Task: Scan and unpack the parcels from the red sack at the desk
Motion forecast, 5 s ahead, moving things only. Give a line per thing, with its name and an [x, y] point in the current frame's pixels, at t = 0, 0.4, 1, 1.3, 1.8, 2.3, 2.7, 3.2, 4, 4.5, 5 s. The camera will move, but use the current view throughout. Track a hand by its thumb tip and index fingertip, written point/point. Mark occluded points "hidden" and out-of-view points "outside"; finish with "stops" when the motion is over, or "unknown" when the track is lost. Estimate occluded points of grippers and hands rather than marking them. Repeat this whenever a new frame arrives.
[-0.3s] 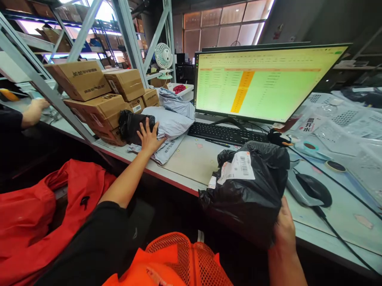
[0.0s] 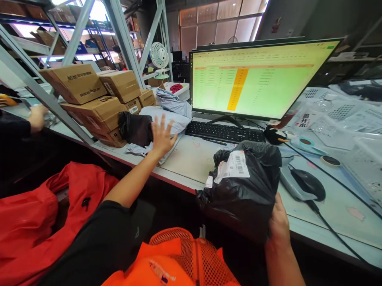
large black plastic parcel: [242, 189] [244, 191] [194, 176] [202, 178] [195, 178] [198, 177] [195, 169] [196, 170] [197, 173] stops
grey barcode scanner: [292, 183] [292, 183] [292, 183] [292, 183] [292, 183] [292, 183] [278, 175] [260, 166] [283, 171] [276, 175] [276, 175]
left hand: [177, 133]/[175, 120] [190, 120]/[190, 119] [183, 166]/[184, 161] [183, 148]/[184, 158] [208, 160]/[208, 152] [201, 171]/[199, 156] [224, 203]/[222, 181] [223, 205]/[222, 184] [224, 208]/[223, 185] [220, 206]/[221, 185] [219, 221]/[223, 189]
right hand: [260, 194]/[266, 182] [264, 199]/[270, 187] [226, 172]/[231, 161] [200, 182]/[208, 158] [215, 170]/[209, 161] [208, 164]/[200, 155] unknown

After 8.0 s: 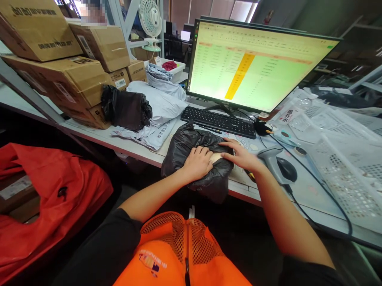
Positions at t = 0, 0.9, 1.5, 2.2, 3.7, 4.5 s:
black and yellow utility knife: [251, 175] [251, 175] [261, 152] [268, 161] [248, 168] hidden
left hand: [211, 162]/[212, 155] [218, 163]/[215, 163] [205, 185]/[213, 179] [204, 183]/[211, 180] [226, 182]/[221, 165] [216, 177]/[216, 167]
right hand: [220, 156]/[217, 145] [217, 155]/[214, 140] [259, 156]/[254, 150] [269, 166]/[266, 167] [249, 168]/[249, 161] [217, 158]/[209, 147]

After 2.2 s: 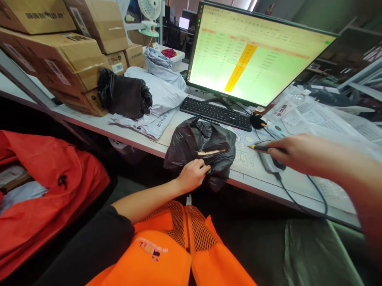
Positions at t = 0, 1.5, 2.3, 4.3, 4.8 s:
large black plastic parcel: [201, 151] [202, 151] [200, 153] [200, 202] hidden
black and yellow utility knife: [266, 148] [245, 157] hidden hidden [260, 161]
left hand: [203, 171]/[209, 168] [224, 169]/[221, 154] [214, 166]/[215, 156] unknown
right hand: [265, 153]/[262, 155] [245, 158]/[245, 151] [216, 148]/[209, 137] [240, 163]/[236, 156] unknown

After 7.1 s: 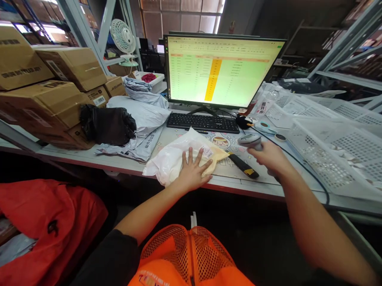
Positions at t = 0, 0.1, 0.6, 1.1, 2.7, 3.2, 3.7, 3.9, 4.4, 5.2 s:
small black plastic parcel: [109, 125] [109, 125] [109, 125] [109, 125] hidden hidden [169, 118] [195, 158] [179, 139] [188, 149]
grey barcode scanner: [254, 144] [241, 152] [253, 142] [254, 148] [254, 148] [254, 148] [254, 148] [250, 148] [258, 137] [245, 142]
right hand: [245, 149]/[250, 151] [237, 162]/[242, 162] [247, 147]/[254, 148] [224, 135]/[224, 127] outside unknown

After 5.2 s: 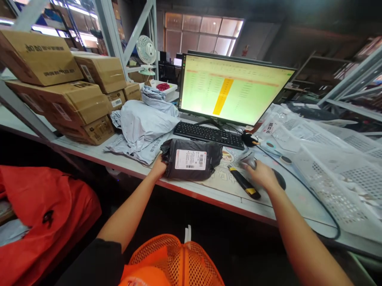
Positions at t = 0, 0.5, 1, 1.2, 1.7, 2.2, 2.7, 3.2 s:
small black plastic parcel: [191, 159] [190, 159] [191, 159] [179, 152] [206, 172] [204, 172] [203, 172] [193, 171]
grey barcode scanner: [249, 161] [248, 163] [244, 167] stops
black and yellow utility knife: [244, 183] [244, 183] [244, 183] [242, 181] [246, 156] [237, 175] [240, 174] [245, 184]
left hand: [174, 155]/[172, 153] [173, 157]/[171, 154] [171, 156]/[171, 154] [163, 155]/[163, 149] [176, 169]/[187, 165] [193, 189]/[197, 184] [206, 174]/[203, 172] [210, 189]/[202, 189]
right hand: [246, 166]/[251, 167] [232, 147]/[232, 141] [223, 144]/[226, 140] [229, 160]/[230, 154] [245, 158]/[240, 150] [237, 176]/[230, 178] [236, 170]/[234, 163] [194, 157]/[195, 154]

